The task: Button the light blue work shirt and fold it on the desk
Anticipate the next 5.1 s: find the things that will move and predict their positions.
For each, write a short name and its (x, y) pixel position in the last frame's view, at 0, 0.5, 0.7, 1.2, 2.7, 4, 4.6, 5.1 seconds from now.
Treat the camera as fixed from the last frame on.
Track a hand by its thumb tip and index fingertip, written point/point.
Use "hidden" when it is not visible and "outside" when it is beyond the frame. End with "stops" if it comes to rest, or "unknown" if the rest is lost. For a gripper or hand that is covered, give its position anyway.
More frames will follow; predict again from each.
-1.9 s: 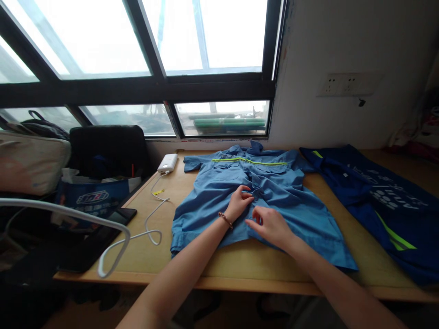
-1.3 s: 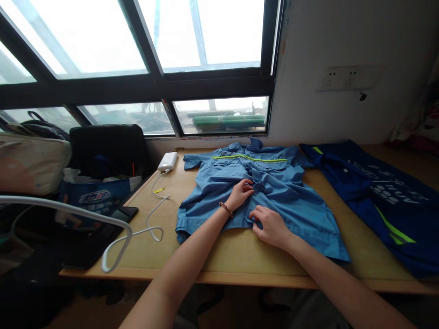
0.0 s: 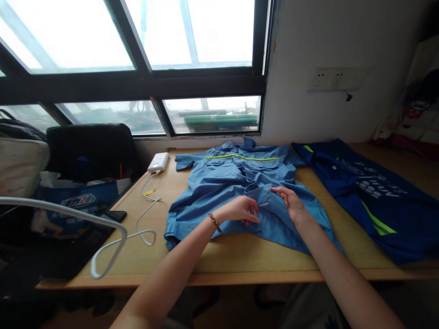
left hand: (259, 218)/(258, 213) (262, 203)/(255, 206) (257, 195)/(255, 197) (257, 193)/(253, 194) (255, 199)/(250, 199) (255, 197)/(250, 197) (255, 194)/(247, 194) (256, 194)/(249, 191)
right hand: (273, 191)/(269, 191) (267, 197)/(261, 194) (265, 199)/(259, 196) (264, 194)/(260, 195) (253, 203)/(257, 199) (257, 200)/(256, 202) (257, 199)/(254, 191) (254, 204)/(251, 191)

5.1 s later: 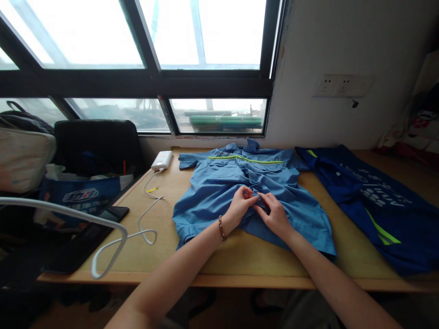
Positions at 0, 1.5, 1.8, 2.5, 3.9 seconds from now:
light blue work shirt: (248, 186) hidden (256, 243) (250, 225) (249, 224)

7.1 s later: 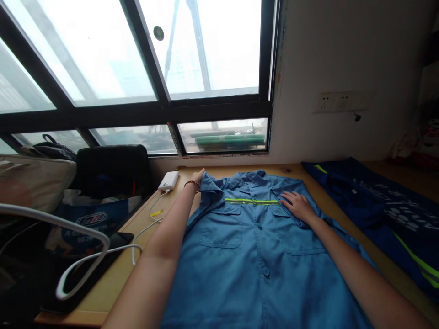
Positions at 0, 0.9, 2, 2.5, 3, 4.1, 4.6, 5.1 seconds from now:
light blue work shirt: (261, 250) (261, 254) (259, 249) (259, 243) (264, 224) (278, 270) (272, 265) (268, 263)
left hand: (204, 167)/(204, 169) (214, 191)/(212, 202) (221, 180)/(214, 178) (214, 185)/(209, 184) (205, 150)/(197, 146) (178, 299)/(191, 282) (171, 298)/(194, 276) (294, 324)/(295, 298)
right hand: (282, 201)/(281, 195) (284, 202)/(282, 196) (291, 192)/(288, 191) (293, 182)/(295, 178) (299, 139)/(303, 136) (425, 287)/(378, 254) outside/(364, 299) (299, 271)/(300, 252)

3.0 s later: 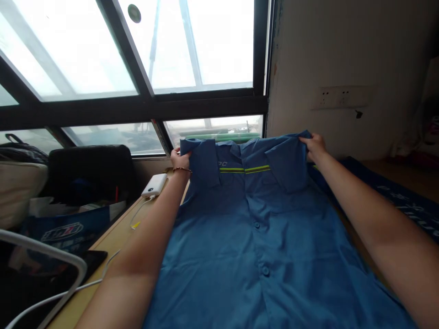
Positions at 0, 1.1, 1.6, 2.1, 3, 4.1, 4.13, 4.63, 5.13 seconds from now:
light blue work shirt: (259, 236) (277, 307) (268, 300) (264, 293) (266, 294) (265, 294) (265, 295) (266, 291) (260, 288)
left hand: (192, 152)/(183, 148) outside outside/(170, 318) outside outside outside outside outside/(245, 295) outside/(184, 303)
right hand: (298, 139)/(302, 136) outside/(397, 283) outside (303, 310)/(302, 279) (308, 326)/(307, 293) outside outside outside/(284, 294) outside/(380, 306)

